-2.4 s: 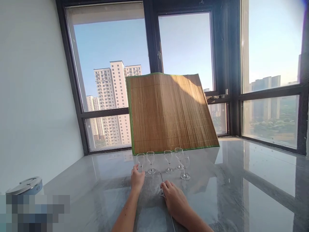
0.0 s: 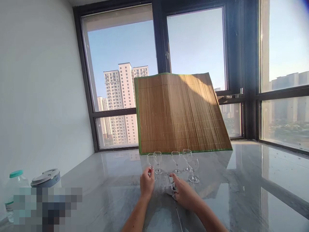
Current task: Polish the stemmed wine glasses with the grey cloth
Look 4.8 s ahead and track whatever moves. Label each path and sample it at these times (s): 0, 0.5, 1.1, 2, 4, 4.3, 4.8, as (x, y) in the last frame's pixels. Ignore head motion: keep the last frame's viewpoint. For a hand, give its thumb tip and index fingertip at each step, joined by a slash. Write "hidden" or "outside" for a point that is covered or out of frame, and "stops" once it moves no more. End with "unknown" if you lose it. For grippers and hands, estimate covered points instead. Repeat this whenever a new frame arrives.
grey cloth: (172, 186) (176, 174) (177, 177) (181, 172) (185, 201) (163, 184) (167, 186)
stemmed wine glass: (151, 164) (162, 170) (165, 174) (166, 171) hidden (189, 173) (189, 173)
left hand: (153, 168)/(154, 170) (156, 175)/(159, 175) (154, 175)/(159, 176) (156, 175)/(162, 176) (181, 182)/(179, 178) (151, 166)/(150, 162) (160, 169)/(156, 161)
right hand: (179, 194)/(168, 177) (176, 179)/(175, 165) (176, 178)/(175, 167) (179, 173)/(180, 165) (184, 205)/(189, 168) (166, 191)/(161, 163) (171, 190)/(163, 176)

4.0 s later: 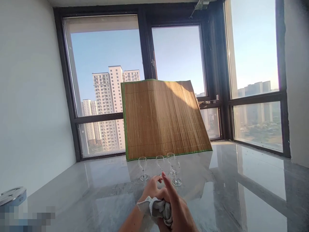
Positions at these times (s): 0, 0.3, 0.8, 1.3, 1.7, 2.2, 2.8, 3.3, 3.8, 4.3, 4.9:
grey cloth: (158, 209) (144, 192) (150, 194) (157, 197) (155, 191) (154, 191) (157, 184) (159, 185) (165, 186) (193, 172) (191, 174)
stemmed wine glass: (143, 168) (143, 168) (143, 169) (142, 171) (142, 172) (141, 175) (150, 184) (147, 184) (155, 184) (162, 193) (163, 188)
left hand: (164, 188)/(162, 184) (136, 174)/(135, 170) (145, 176)/(142, 168) (147, 176)/(145, 173) (147, 177)/(145, 173) (144, 176)/(144, 177) (144, 182)/(149, 184) (143, 181)/(146, 184) (150, 187)/(153, 187) (167, 194)/(165, 187) (164, 193)/(163, 191)
right hand: (159, 213)/(163, 175) (147, 199)/(143, 171) (154, 197)/(147, 184) (164, 199)/(155, 188) (160, 192)/(154, 184) (160, 195)/(154, 185) (162, 185)/(155, 179) (160, 188)/(156, 176) (164, 179)/(165, 169) (193, 172)/(192, 167) (193, 175)/(190, 170)

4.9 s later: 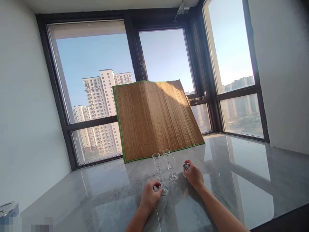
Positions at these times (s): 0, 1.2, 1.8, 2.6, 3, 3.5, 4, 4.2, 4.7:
grey cloth: (186, 168) (188, 170) (187, 169) (187, 169) (184, 177) (180, 185) (175, 186) (170, 193) (150, 191)
stemmed wine glass: (159, 170) (159, 170) (159, 170) (151, 175) (131, 176) stops
stemmed wine glass: (160, 184) (133, 173) (134, 170) stops
stemmed wine glass: (172, 168) (172, 168) (172, 168) (172, 168) (172, 168) (171, 168) (167, 169) (161, 173) (145, 173)
left hand: (161, 189)/(161, 186) (133, 181)/(133, 182) (139, 184)/(138, 179) (157, 197)/(158, 186) (135, 197)/(137, 186) (137, 198)/(137, 187) stops
right hand: (187, 169)/(185, 164) (187, 169)/(186, 166) (187, 169)/(186, 165) (187, 169)/(186, 165) (185, 174)/(182, 172) (181, 182)/(174, 178) (175, 185)/(167, 181) (170, 190)/(161, 186) (150, 189)/(145, 183)

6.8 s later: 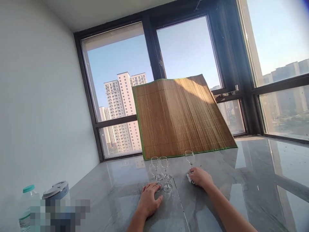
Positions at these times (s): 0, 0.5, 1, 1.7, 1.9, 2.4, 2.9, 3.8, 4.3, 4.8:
grey cloth: (191, 178) (189, 205) (172, 213) (183, 202) (183, 198) (180, 193) (181, 197) (183, 200) (184, 201) (189, 189)
stemmed wine glass: (190, 162) (181, 182) (168, 190) stops
left hand: (162, 197)/(161, 186) (152, 186)/(152, 196) (159, 188)/(157, 195) (158, 189)/(156, 198) (158, 189)/(156, 198) (158, 190)/(155, 198) (158, 189)/(156, 198) (158, 188)/(156, 198) (158, 188)/(156, 198) (162, 190)/(159, 195)
right hand: (192, 175)/(189, 174) (190, 200)/(181, 195) (176, 211)/(167, 200) (186, 199)/(181, 193) (185, 200)/(178, 176) (185, 191)/(175, 175) (183, 190)/(176, 179) (190, 207)/(177, 184) (193, 209)/(177, 182) (192, 189)/(185, 167)

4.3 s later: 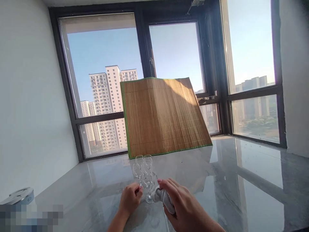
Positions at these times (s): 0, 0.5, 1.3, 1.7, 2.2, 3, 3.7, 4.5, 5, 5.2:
grey cloth: (163, 198) (170, 185) (170, 183) (171, 180) (168, 180) (172, 177) (165, 182) (178, 172) (178, 165) (183, 167)
stemmed wine glass: (149, 189) (149, 189) (162, 178) (160, 179) (159, 176) (165, 181) (160, 173) (175, 169) (177, 161) (177, 161)
left hand: (142, 186)/(139, 196) (145, 188)/(142, 193) (160, 183)/(163, 185) (160, 181)/(163, 182) (159, 183)/(161, 184) (158, 185)/(161, 184) (164, 192)/(158, 172) (153, 180)/(155, 179) (147, 183)/(148, 181) (149, 182)/(148, 180)
right hand: (172, 204)/(158, 180) (173, 185)/(169, 164) (177, 187)/(170, 167) (175, 184)/(170, 166) (171, 182)/(169, 167) (174, 179)/(172, 165) (167, 184)/(165, 170) (175, 173)/(177, 164) (178, 165)/(181, 158) (182, 166)/(189, 159)

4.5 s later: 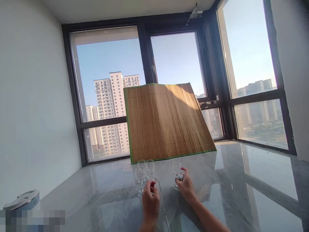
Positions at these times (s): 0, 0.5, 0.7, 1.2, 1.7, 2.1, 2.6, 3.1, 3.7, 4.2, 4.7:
grey cloth: (180, 177) (180, 171) (185, 172) (171, 183) (169, 182) (172, 185) (178, 179) (166, 188) (166, 186) (184, 179) (185, 179)
stemmed wine glass: (151, 180) (149, 179) (149, 180) (150, 180) (153, 186) (155, 184) (158, 180) (160, 181) (162, 182) (182, 171) (183, 171)
stemmed wine glass: (177, 174) (178, 166) stops
left hand: (155, 185)/(157, 185) (148, 188)/(149, 187) (150, 188)/(150, 186) (153, 187)/(154, 184) (156, 191)/(161, 189) (153, 190)/(159, 188) (157, 185)/(159, 184) unknown
right hand: (177, 179)/(179, 169) (180, 171)/(183, 163) (184, 171)/(191, 164) (169, 183)/(171, 171) (171, 183)/(167, 171) (173, 190)/(167, 174) (174, 176)/(176, 168) (163, 190)/(163, 175) (161, 191)/(160, 177) (185, 178)/(188, 168) (186, 179)/(187, 168)

